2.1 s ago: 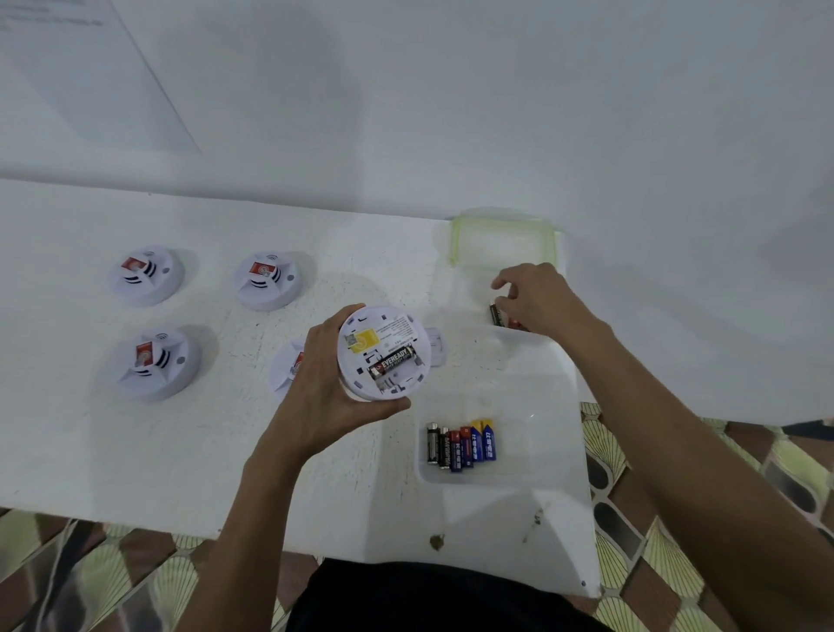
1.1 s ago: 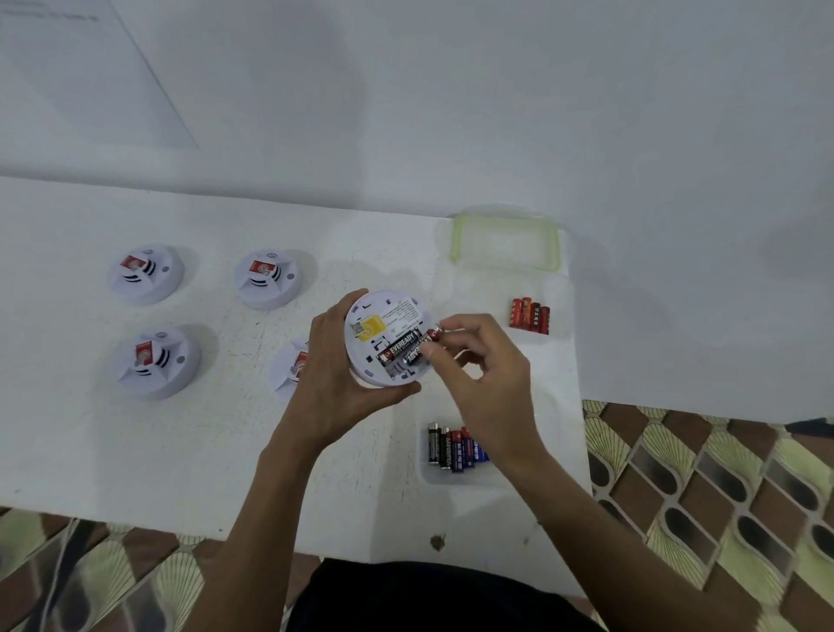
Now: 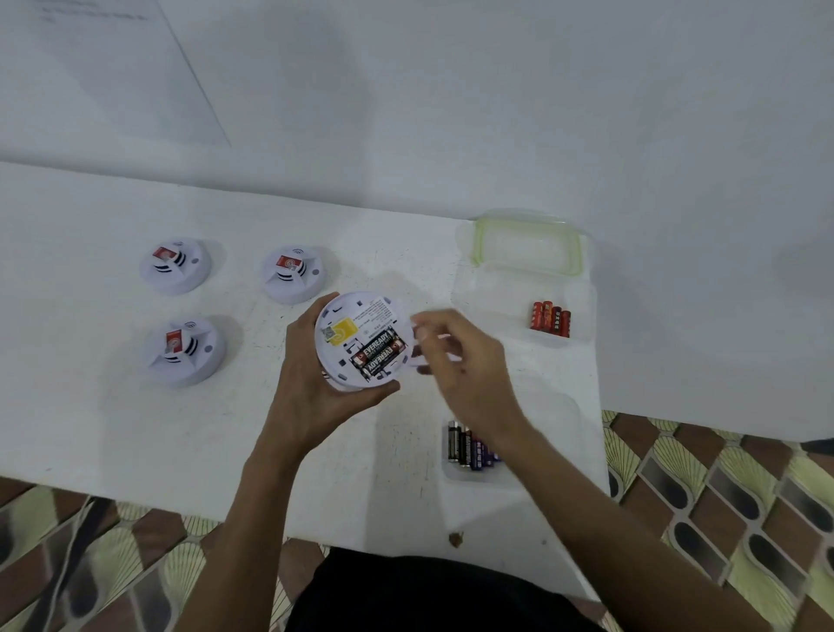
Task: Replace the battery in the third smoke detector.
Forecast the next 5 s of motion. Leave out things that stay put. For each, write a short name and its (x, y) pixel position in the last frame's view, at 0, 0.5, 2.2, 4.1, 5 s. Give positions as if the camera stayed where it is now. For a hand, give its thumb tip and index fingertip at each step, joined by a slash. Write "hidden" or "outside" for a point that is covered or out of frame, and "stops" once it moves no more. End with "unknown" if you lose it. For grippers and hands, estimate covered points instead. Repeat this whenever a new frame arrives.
white round smoke detector: (364, 339) (348, 340) (383, 338) (405, 328) (411, 333)
white detector back plate: (440, 349) (418, 346) (391, 334) hidden hidden
black Eveready battery: (384, 357) (367, 358) hidden hidden hidden
left hand: (408, 379)/(370, 296) (389, 374)/(363, 292) unknown
right hand: (423, 330)/(412, 320) (429, 360)/(430, 328) (375, 347)/(389, 318) (447, 321)/(430, 274) (453, 333)/(436, 289)

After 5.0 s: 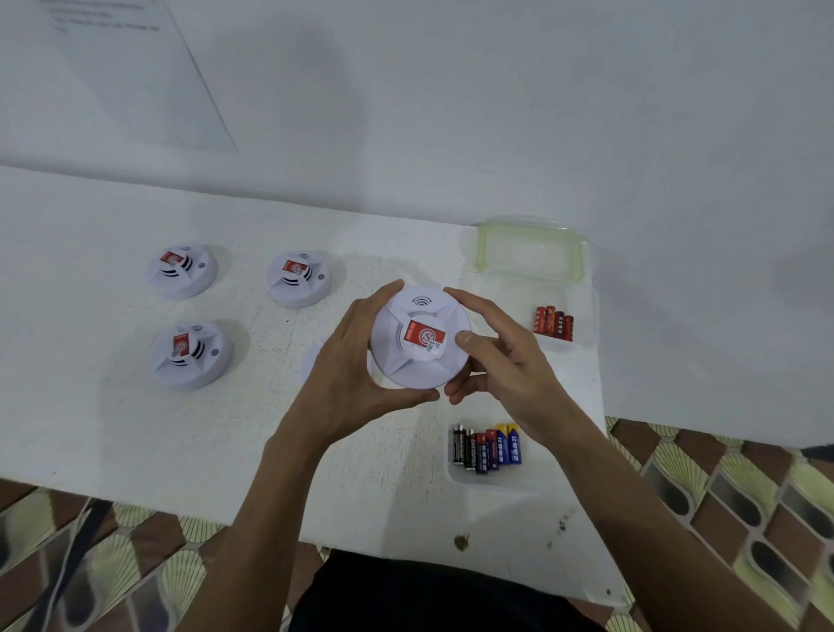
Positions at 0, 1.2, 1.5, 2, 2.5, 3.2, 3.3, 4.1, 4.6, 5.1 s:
white round smoke detector: (420, 336) (420, 339) (420, 340) (419, 343) (418, 345) (417, 348) (416, 348) (406, 349) (395, 346) (365, 305)
left hand: (438, 392)/(395, 280) (435, 397)/(400, 285) (435, 397)/(401, 286) (435, 398)/(400, 287) (432, 398)/(401, 288) (430, 402)/(398, 291) (430, 402)/(398, 291) (422, 403)/(387, 290) (407, 401)/(375, 287) (368, 349)/(350, 268)
right hand: (461, 336)/(444, 293) (445, 385)/(446, 288) (444, 387)/(443, 292) (442, 384)/(444, 292) (440, 384)/(444, 292) (438, 388)/(444, 295) (438, 390)/(444, 296) (429, 391)/(432, 297) (419, 387)/(423, 292) (382, 341)/(400, 277)

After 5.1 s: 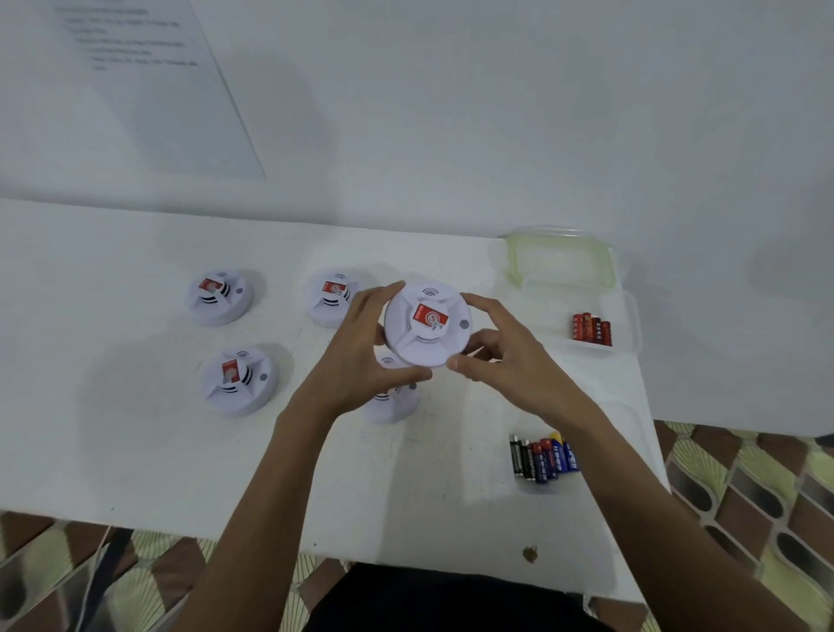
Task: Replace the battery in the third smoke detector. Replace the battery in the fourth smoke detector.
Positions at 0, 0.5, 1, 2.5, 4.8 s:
white round smoke detector: (427, 323) (426, 297) (430, 303) hidden (466, 294)
white round smoke detector: (335, 297) (335, 297) (335, 297) (438, 316) hidden
white detector back plate: hidden hidden hidden (441, 305) (540, 362)
left hand: (434, 367)/(409, 288) (427, 331)/(419, 286) (425, 335)/(410, 281) (451, 353)/(433, 273) unknown
right hand: (447, 358)/(458, 294) (439, 322)/(451, 285) (445, 326)/(452, 305) (426, 332)/(449, 275) (511, 335)/(522, 334)

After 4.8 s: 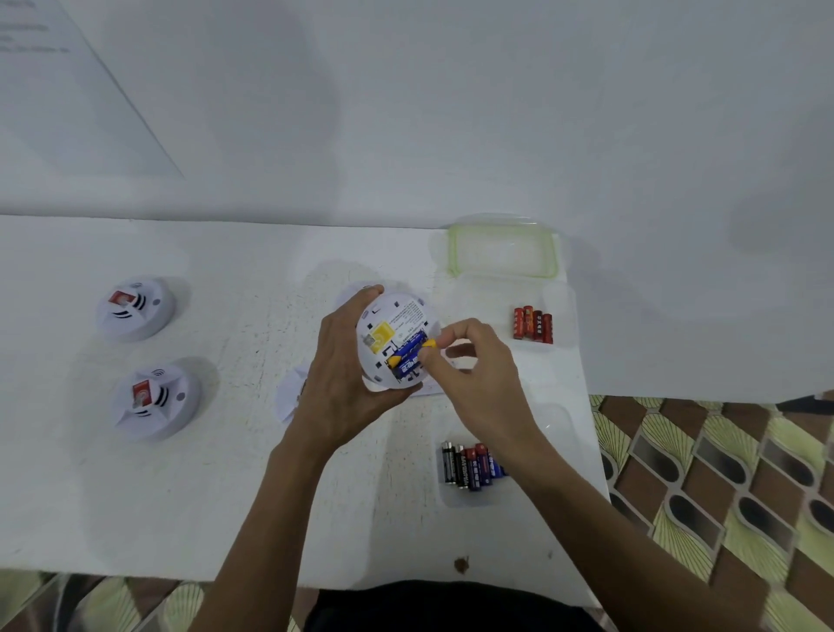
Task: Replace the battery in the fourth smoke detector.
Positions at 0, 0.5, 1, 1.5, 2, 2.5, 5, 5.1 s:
white round smoke detector: hidden (389, 347) (397, 360) (415, 377) (428, 396) (392, 382) (398, 380) (401, 381)
blue and yellow battery: (413, 360) (507, 417) (520, 457) (531, 467) stops
blue and yellow battery: hidden (402, 362) (419, 379) (457, 395) (492, 409) (523, 422) (542, 465) (542, 465)
red battery: (517, 322) (517, 322) (517, 322) (517, 322) (517, 322) (517, 322) hidden (412, 391)
right hand: (426, 346)/(437, 345) (511, 398)/(517, 398) (522, 430)/(513, 436) (434, 402)/(415, 394) (443, 411)/(414, 411) (510, 425)/(522, 414) unknown

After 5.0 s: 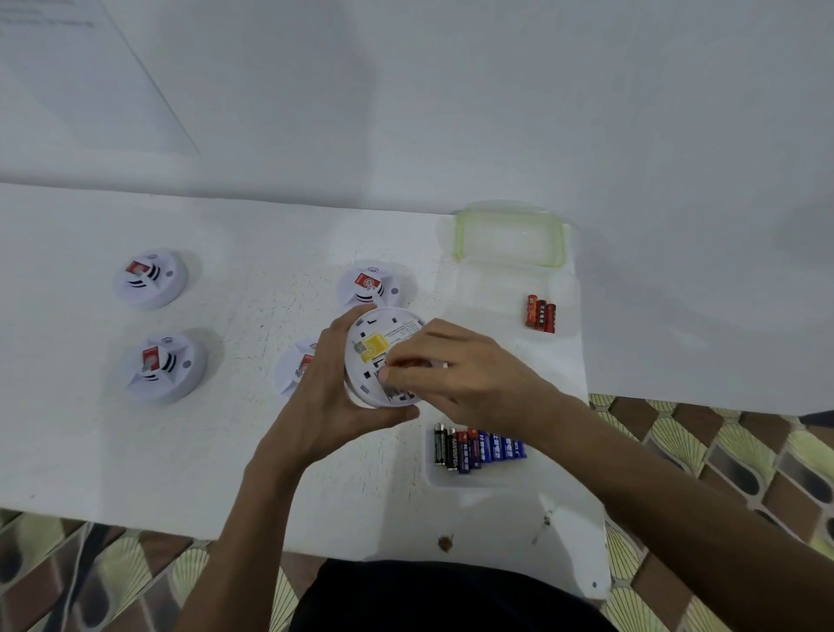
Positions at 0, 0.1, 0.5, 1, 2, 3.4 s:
white round smoke detector: (388, 357) (390, 356) (389, 359) (385, 358) (380, 358) (388, 330)
red battery: hidden (401, 368) (401, 368) (392, 367) (387, 367) (397, 342)
red battery: (530, 310) (530, 310) (530, 310) (532, 309) (515, 306) (402, 357)
left hand: (422, 409)/(381, 303) (423, 400)/(391, 306) (409, 396)/(371, 317) (406, 403)/(370, 310) (403, 399)/(367, 312) (428, 378)/(378, 281)

